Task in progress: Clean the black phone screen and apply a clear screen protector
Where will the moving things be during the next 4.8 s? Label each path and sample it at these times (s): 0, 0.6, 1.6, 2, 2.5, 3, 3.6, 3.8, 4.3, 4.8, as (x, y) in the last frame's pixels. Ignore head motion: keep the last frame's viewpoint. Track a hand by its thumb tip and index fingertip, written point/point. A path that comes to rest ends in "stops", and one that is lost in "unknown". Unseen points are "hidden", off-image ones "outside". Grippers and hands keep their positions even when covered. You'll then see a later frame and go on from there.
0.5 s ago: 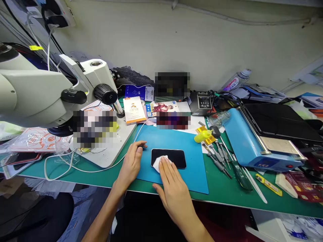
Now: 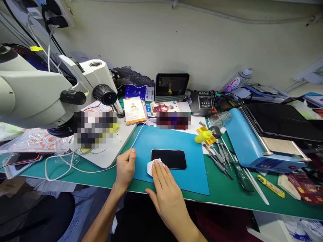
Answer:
white cleaning wipe: (154, 167) (156, 152) (178, 165) (175, 153) (170, 153) (162, 153) (153, 164) (149, 153) (155, 152) (173, 158)
left hand: (133, 149)/(130, 163) (136, 150)/(131, 164) (138, 149)/(132, 162) (138, 150)/(131, 163) (139, 150)/(132, 163) (140, 150)/(133, 163) (138, 150)/(133, 163) (139, 150)/(134, 163) (139, 149)/(134, 163) (159, 170)/(159, 150)
right hand: (146, 182)/(150, 162) (153, 169)/(157, 152) (173, 181)/(181, 161) (168, 171)/(177, 152) (163, 169)/(171, 150) (155, 171)/(163, 152) (147, 180)/(151, 159) (144, 171)/(149, 152) (151, 170)/(155, 153) (170, 171)/(174, 155)

